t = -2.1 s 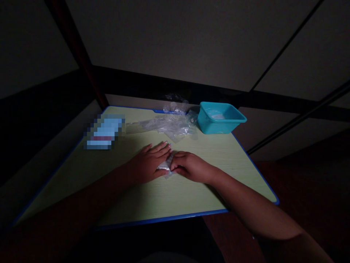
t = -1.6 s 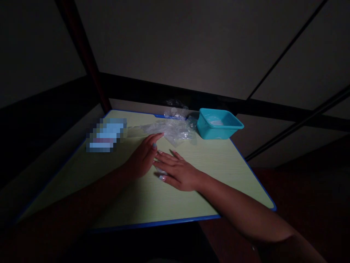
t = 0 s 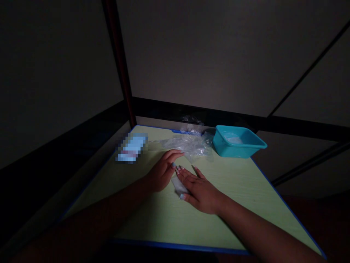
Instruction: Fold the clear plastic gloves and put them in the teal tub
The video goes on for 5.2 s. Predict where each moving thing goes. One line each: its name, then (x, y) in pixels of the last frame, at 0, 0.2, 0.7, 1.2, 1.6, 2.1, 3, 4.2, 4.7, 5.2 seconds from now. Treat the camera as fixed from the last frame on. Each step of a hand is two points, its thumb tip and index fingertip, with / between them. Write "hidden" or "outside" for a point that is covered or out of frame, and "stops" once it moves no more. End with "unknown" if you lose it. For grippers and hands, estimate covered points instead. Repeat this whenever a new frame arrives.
left hand: (175, 165)/(186, 155) (174, 163)/(185, 154) (173, 162)/(183, 153) (173, 161)/(184, 154) (173, 161)/(183, 155) (171, 159)/(182, 155) (170, 154)/(178, 154) (180, 194)/(175, 182) stops
right hand: (180, 198)/(175, 174) (180, 198)/(174, 174) (179, 206)/(170, 180) (179, 224)/(170, 189) (180, 216)/(171, 185) (178, 204)/(170, 179) (179, 191)/(174, 170) (197, 167)/(196, 166) (194, 172)/(192, 171) (187, 179)/(187, 180)

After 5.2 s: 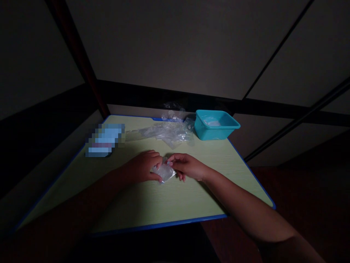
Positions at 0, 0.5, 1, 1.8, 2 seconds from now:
clear plastic glove: (165, 172) (164, 172) (164, 167) (164, 159) (164, 159)
left hand: (161, 181)/(158, 169) (161, 158)/(162, 153) (164, 157)/(165, 160) (162, 149)/(162, 153) (162, 149)/(162, 154)
right hand: (167, 165)/(168, 166) (167, 167)/(171, 172) (170, 164)/(167, 166) (169, 159)/(176, 160) (170, 155)/(175, 157)

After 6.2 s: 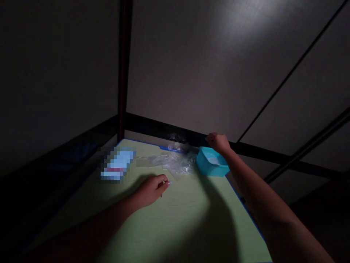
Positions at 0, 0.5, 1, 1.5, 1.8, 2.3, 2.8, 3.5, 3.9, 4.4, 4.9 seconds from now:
clear plastic glove: hidden hidden (161, 160) (163, 161) (165, 164) (163, 213) (162, 213) (159, 193) (158, 203) (166, 190) (176, 178)
left hand: (169, 183)/(166, 189) (170, 181)/(165, 189) (171, 181)/(165, 189) (167, 173)/(165, 180) (165, 173)/(162, 164) (170, 178)/(165, 182) (172, 192)/(162, 191) (164, 166)/(156, 178) unknown
right hand: (207, 138)/(207, 140) (158, 173)/(154, 170) (162, 167)/(156, 162) (172, 152)/(170, 155) (178, 159)/(175, 161) (175, 188)/(177, 189) (176, 189)/(179, 183) (192, 178)/(188, 182) (180, 188)/(174, 180) (182, 184)/(181, 176) (190, 176)/(192, 179)

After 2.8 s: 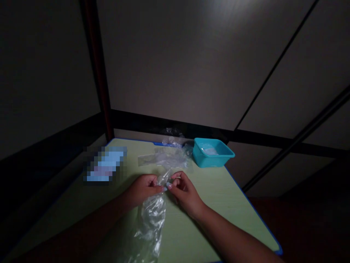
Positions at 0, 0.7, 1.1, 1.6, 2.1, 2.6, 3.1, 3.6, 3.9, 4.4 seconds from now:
clear plastic glove: (153, 213) (148, 192) (148, 203) (158, 188) (168, 174) (168, 205) stops
left hand: (164, 189)/(154, 189) (152, 163)/(146, 176) unknown
right hand: (167, 186)/(171, 179) (183, 173)/(180, 178) (170, 184)/(167, 177) (173, 180)/(174, 171) (183, 171)/(186, 173) (179, 184)/(178, 177) (177, 185)/(177, 178) (176, 185)/(175, 179) (177, 185)/(173, 178) (176, 186)/(172, 180)

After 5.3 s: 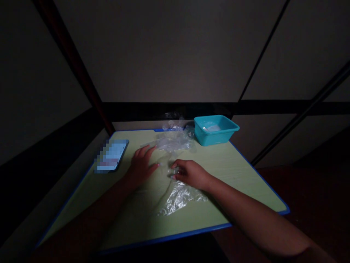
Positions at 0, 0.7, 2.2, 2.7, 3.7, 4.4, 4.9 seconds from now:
clear plastic glove: (172, 190) (172, 194) (171, 180) (170, 180) (173, 182) stops
left hand: (158, 163)/(156, 148) (169, 195)/(172, 165) (168, 197)/(170, 164) (168, 202)/(169, 164) (171, 202)/(173, 164) (168, 207)/(174, 167) (168, 207)/(173, 167)
right hand: (174, 177)/(172, 169) (169, 179)/(163, 160) (184, 169)/(176, 168) (181, 180)/(182, 183) (184, 176)/(187, 185) (183, 171)/(195, 183) (197, 201)/(201, 209)

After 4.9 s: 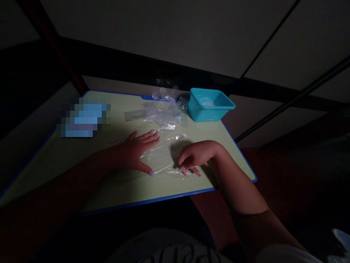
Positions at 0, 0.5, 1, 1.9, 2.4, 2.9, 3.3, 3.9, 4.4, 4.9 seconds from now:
right hand: (182, 171)/(185, 178) (179, 167)/(184, 173) (171, 140)/(176, 146) (167, 155)/(175, 162) (167, 155)/(177, 162) (168, 160)/(179, 165) (169, 159)/(178, 164) stops

